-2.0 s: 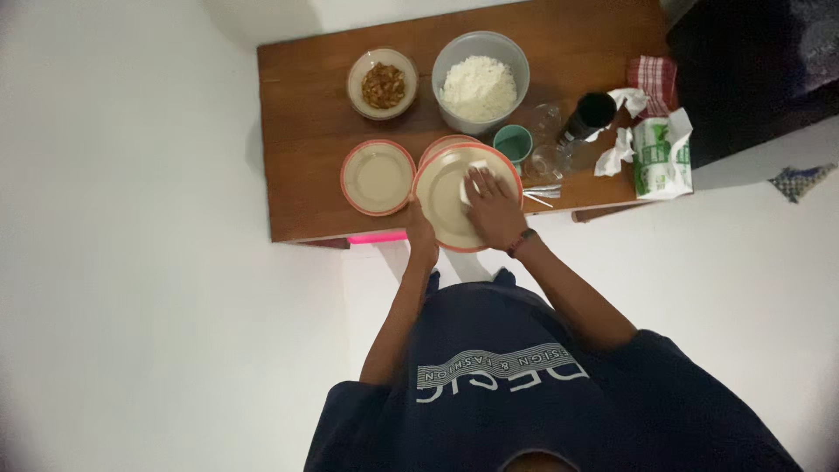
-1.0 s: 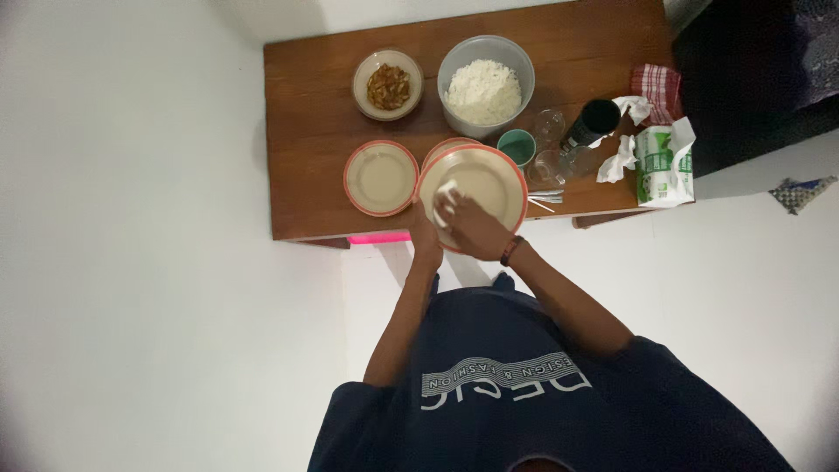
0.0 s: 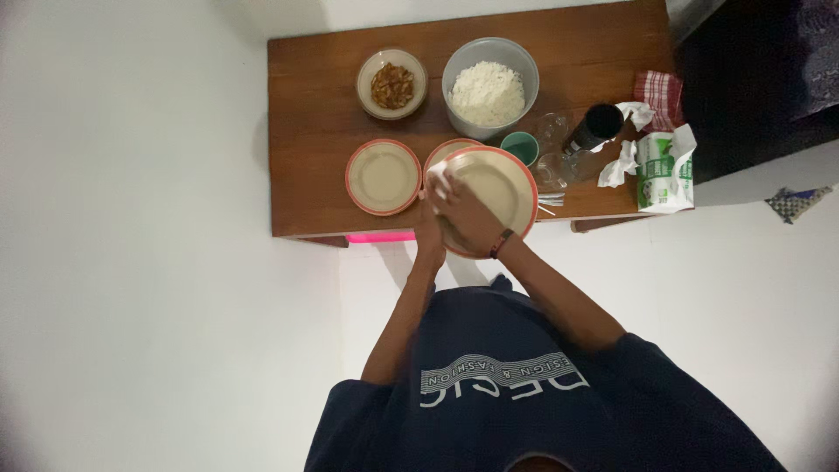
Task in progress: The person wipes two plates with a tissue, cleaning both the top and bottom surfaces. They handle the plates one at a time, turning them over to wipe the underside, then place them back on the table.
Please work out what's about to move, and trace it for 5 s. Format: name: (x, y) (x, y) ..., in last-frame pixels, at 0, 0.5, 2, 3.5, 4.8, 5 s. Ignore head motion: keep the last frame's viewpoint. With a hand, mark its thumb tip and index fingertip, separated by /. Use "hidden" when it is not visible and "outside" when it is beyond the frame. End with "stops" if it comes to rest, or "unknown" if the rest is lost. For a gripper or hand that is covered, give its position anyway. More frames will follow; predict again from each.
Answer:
large beige plate with orange rim: (481, 202) (489, 205) (473, 195) (465, 193) (477, 197) (487, 201)
white tissue: (438, 177) (480, 153) (453, 163) (470, 199) (481, 180) (464, 186)
left hand: (425, 196)/(430, 194) (425, 192)/(437, 186) (411, 192)/(426, 185) (405, 189)/(418, 184) (415, 193)/(428, 184) (425, 189)/(441, 184)
right hand: (445, 225)/(429, 190) (483, 189)/(475, 146) (447, 198)/(446, 161) (461, 237)/(464, 202) (478, 207)/(471, 196) (465, 199)/(458, 186)

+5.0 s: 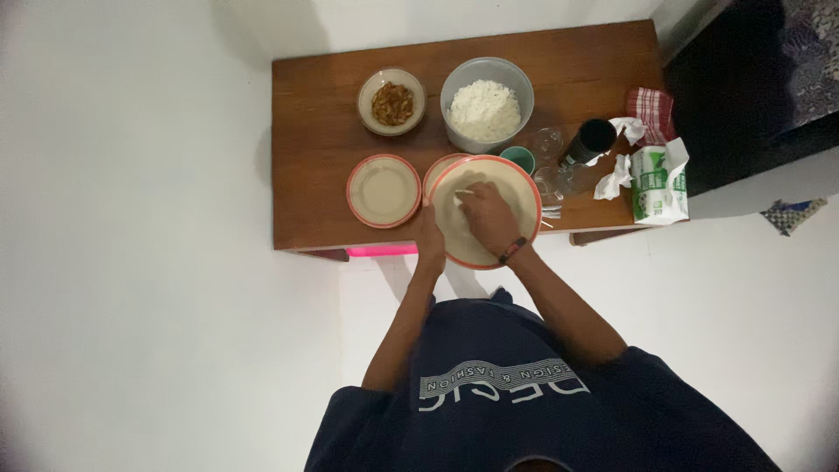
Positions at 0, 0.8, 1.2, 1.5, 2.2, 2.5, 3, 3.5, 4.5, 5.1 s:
large beige plate with orange rim: (485, 211) (479, 211) (462, 204) (466, 209) (464, 208) (476, 212) stops
white tissue: (463, 197) (452, 194) (477, 208) (448, 234) (478, 197) (456, 191) (477, 227) (443, 213) (458, 184) (446, 230)
left hand: (425, 200)/(441, 195) (420, 201)/(438, 196) (402, 201)/(421, 192) (406, 204)/(420, 196) (404, 203)/(419, 197) (417, 207)/(430, 203) stops
right hand: (464, 209)/(457, 196) (458, 203)/(452, 194) (484, 217)/(478, 208) (452, 243)/(445, 238) (481, 202)/(479, 196) (458, 196)/(457, 190) (484, 232)/(478, 230) (447, 215)/(446, 215) (466, 190)/(460, 184) (451, 236)/(449, 232)

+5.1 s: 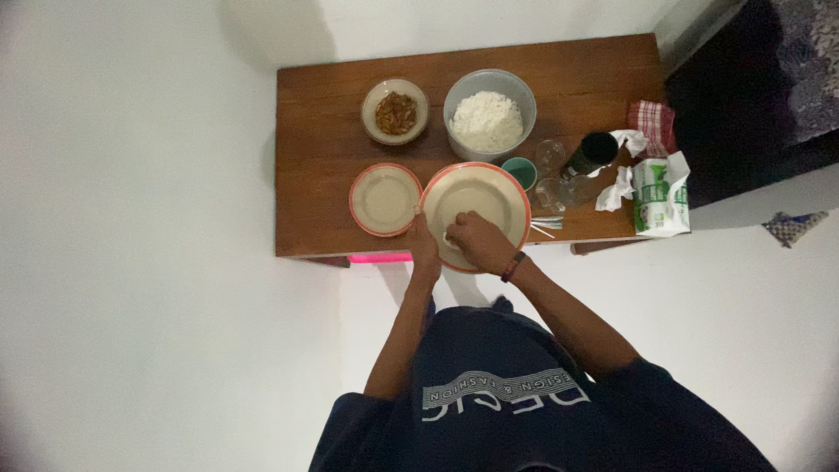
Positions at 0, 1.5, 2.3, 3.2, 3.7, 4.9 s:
white tissue: (448, 236) (472, 226) (461, 243) (461, 242) (487, 213) (453, 226)
right hand: (454, 242)/(452, 238) (479, 231)/(475, 226) (465, 252)/(464, 244) (462, 246)/(463, 244) (494, 219)/(490, 216) (459, 232)/(456, 230)

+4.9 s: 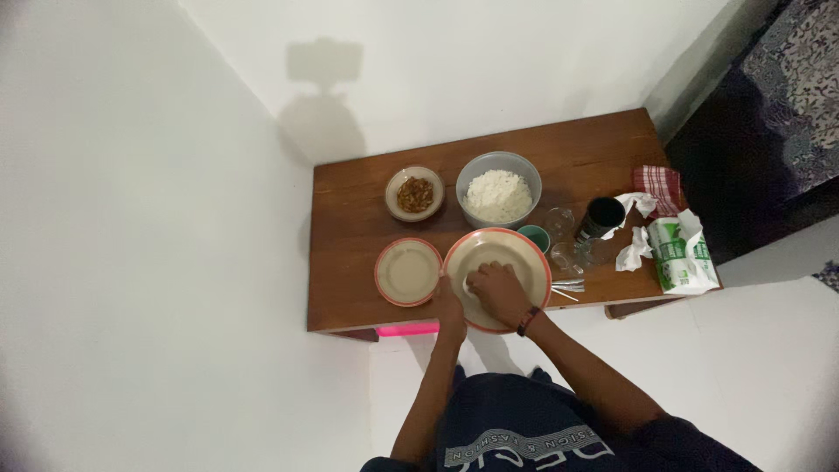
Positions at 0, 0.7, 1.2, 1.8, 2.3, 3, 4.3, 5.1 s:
large beige plate with orange rim: (497, 279) (487, 265) (492, 267) (499, 269) (502, 272) (501, 269) (481, 257) (496, 262)
white tissue: (469, 285) (467, 282) (485, 242) (469, 249) (458, 257) (472, 238) (467, 291) (453, 237)
left hand: (440, 274)/(452, 267) (430, 257)/(448, 255) (434, 260)/(452, 257) (440, 258)/(463, 258) (445, 259)/(462, 257) (442, 256)/(462, 258) (424, 252)/(445, 250) (436, 249)/(451, 242)
right hand: (476, 290)/(473, 289) (469, 288)/(468, 284) (492, 251)/(488, 242) (472, 255)/(469, 250) (461, 258)/(455, 253) (477, 239)/(472, 228) (464, 295)/(462, 289) (462, 248)/(453, 232)

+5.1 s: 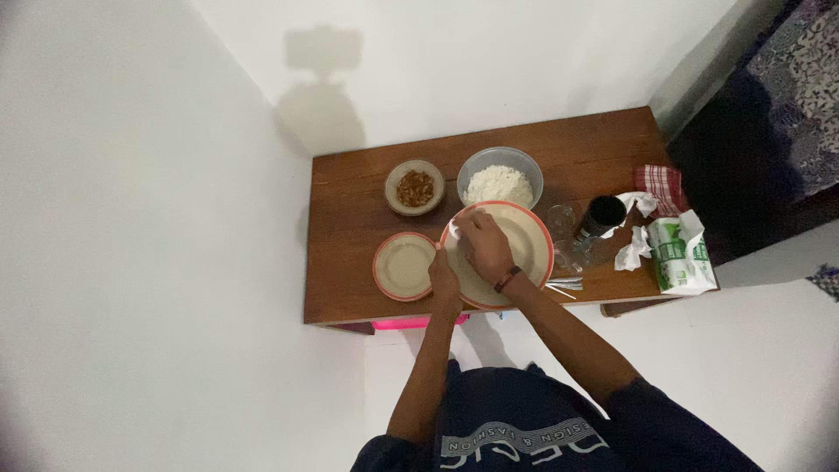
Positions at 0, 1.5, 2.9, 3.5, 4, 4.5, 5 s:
white tissue: (455, 229) (472, 283) (491, 241) (467, 273) (494, 256) (466, 267) (493, 256)
left hand: (437, 241)/(452, 235) (433, 250)/(452, 247) stops
right hand: (463, 241)/(455, 225) (473, 286)/(468, 281) (497, 244)/(492, 238) (469, 275)/(466, 271) (500, 257)/(497, 250) (469, 270)/(465, 266) (498, 258)/(495, 253)

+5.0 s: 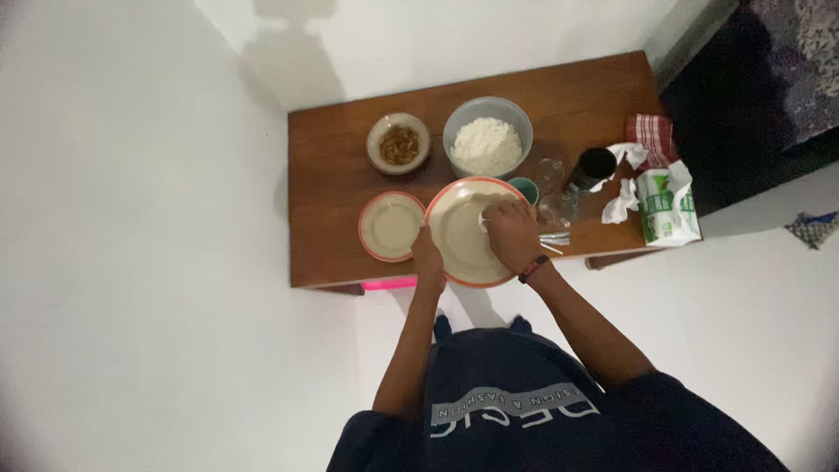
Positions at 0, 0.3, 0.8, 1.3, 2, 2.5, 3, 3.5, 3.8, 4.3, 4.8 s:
large beige plate with orange rim: (480, 232) (478, 231) (487, 234) (477, 238) (479, 235) (486, 237) (504, 238) (498, 239) (499, 239) (499, 238) (486, 229)
white tissue: (484, 222) (471, 244) (463, 218) (464, 249) (475, 247) (482, 215) (456, 226) (492, 191) (462, 208) (464, 207) (459, 266)
left hand: (424, 222)/(439, 218) (418, 223)/(433, 219) (427, 223)/(438, 218) (415, 229)/(432, 224) (416, 226)/(437, 223) (423, 228)/(442, 222) (439, 227)/(456, 228) (432, 226)/(446, 222) (434, 225)/(451, 223) (433, 223)/(455, 224) (421, 219)/(441, 217)
right hand: (489, 223)/(486, 218) (474, 246)/(472, 243) (470, 220)/(465, 214) (467, 251)/(465, 249) (483, 254)/(477, 252) (487, 219)/(485, 213) (462, 226)/(455, 212) (498, 195)/(495, 179) (467, 210)/(461, 197) (471, 208)/(463, 193) (458, 270)/(451, 262)

